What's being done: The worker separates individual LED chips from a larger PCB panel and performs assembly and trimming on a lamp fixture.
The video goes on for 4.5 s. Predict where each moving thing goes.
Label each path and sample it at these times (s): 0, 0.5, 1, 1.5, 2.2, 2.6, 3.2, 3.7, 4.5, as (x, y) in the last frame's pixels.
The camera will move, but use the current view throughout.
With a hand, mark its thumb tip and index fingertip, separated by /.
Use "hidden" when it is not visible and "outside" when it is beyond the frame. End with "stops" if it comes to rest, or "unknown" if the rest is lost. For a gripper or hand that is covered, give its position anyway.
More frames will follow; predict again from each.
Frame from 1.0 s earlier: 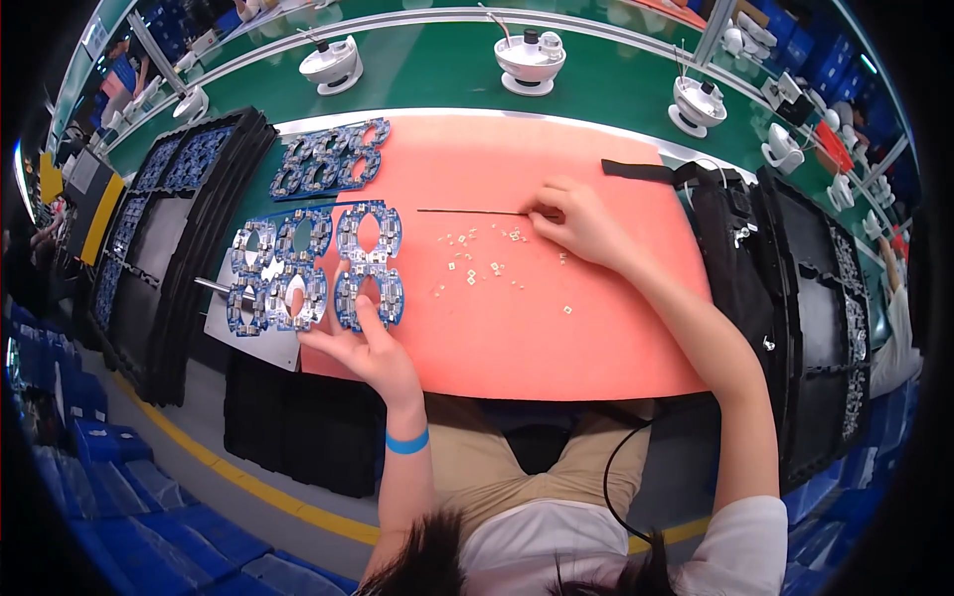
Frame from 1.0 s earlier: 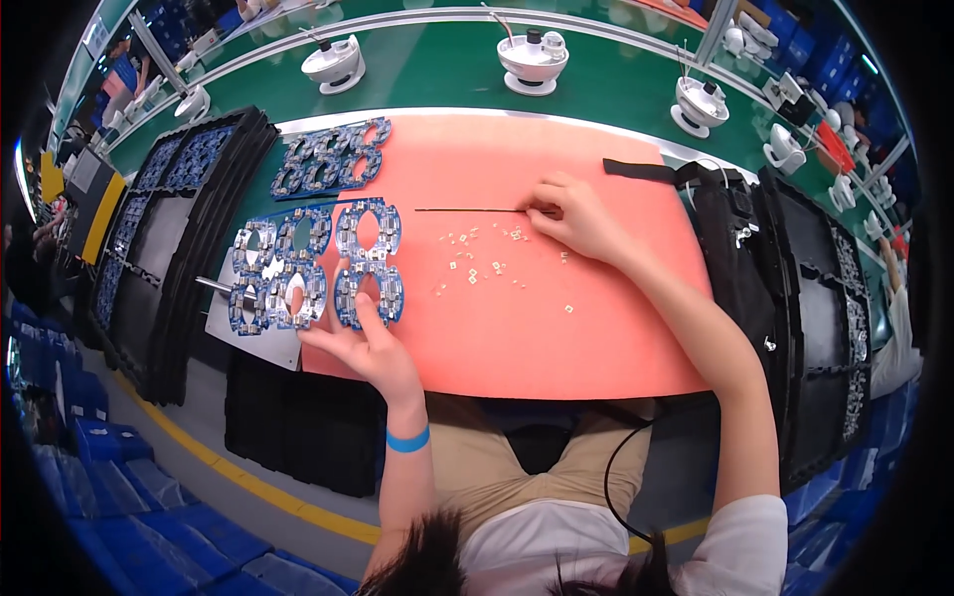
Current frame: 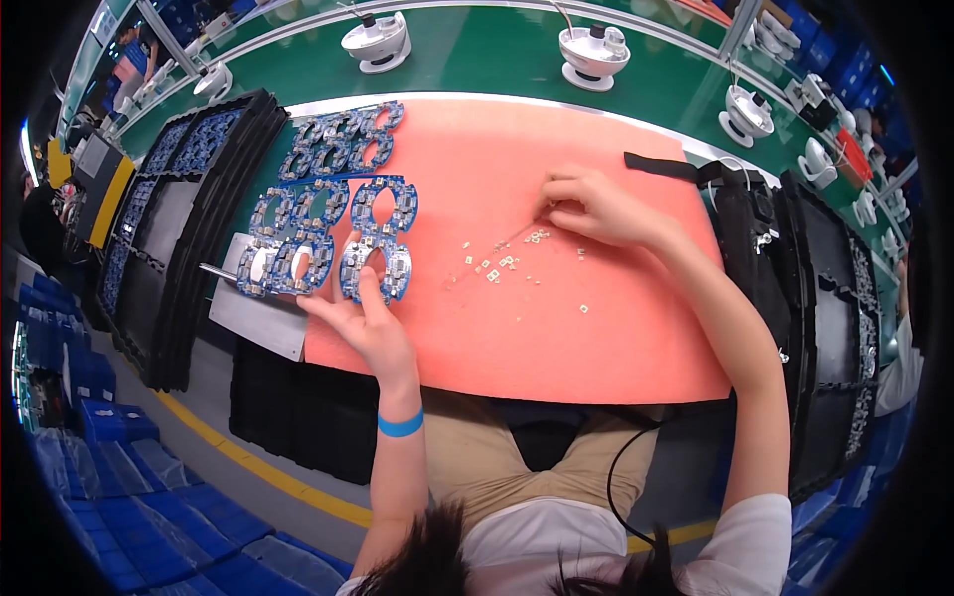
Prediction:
blue PCB panel: (326, 238) (329, 238) (330, 234) (333, 235) (352, 192) (373, 193) (382, 176) stops
thin dark PCB edge strip: (495, 250) (479, 258) (482, 244) (503, 269) (557, 206) (532, 232) (518, 262) (514, 256) (512, 278)
pile of small pale chips: (504, 261) (504, 261) (510, 260) (515, 265) (517, 249) (510, 247) (504, 266) (503, 264) (500, 286)
left hand: (360, 269)/(292, 261) (365, 268)/(302, 256) (363, 266)/(297, 257) (366, 264)/(303, 257) (389, 216)/(330, 196) (403, 221)/(348, 196) (412, 209)/(374, 169) (408, 216)/(372, 177) (410, 216)/(370, 178)
right hand: (556, 218)/(542, 217) (535, 219)/(524, 216) (541, 214)/(529, 208) (567, 229)/(545, 224) (616, 229)/(608, 222) (597, 256)/(587, 249) (588, 280)/(577, 274) (582, 275)/(569, 267) (587, 299)/(573, 289)

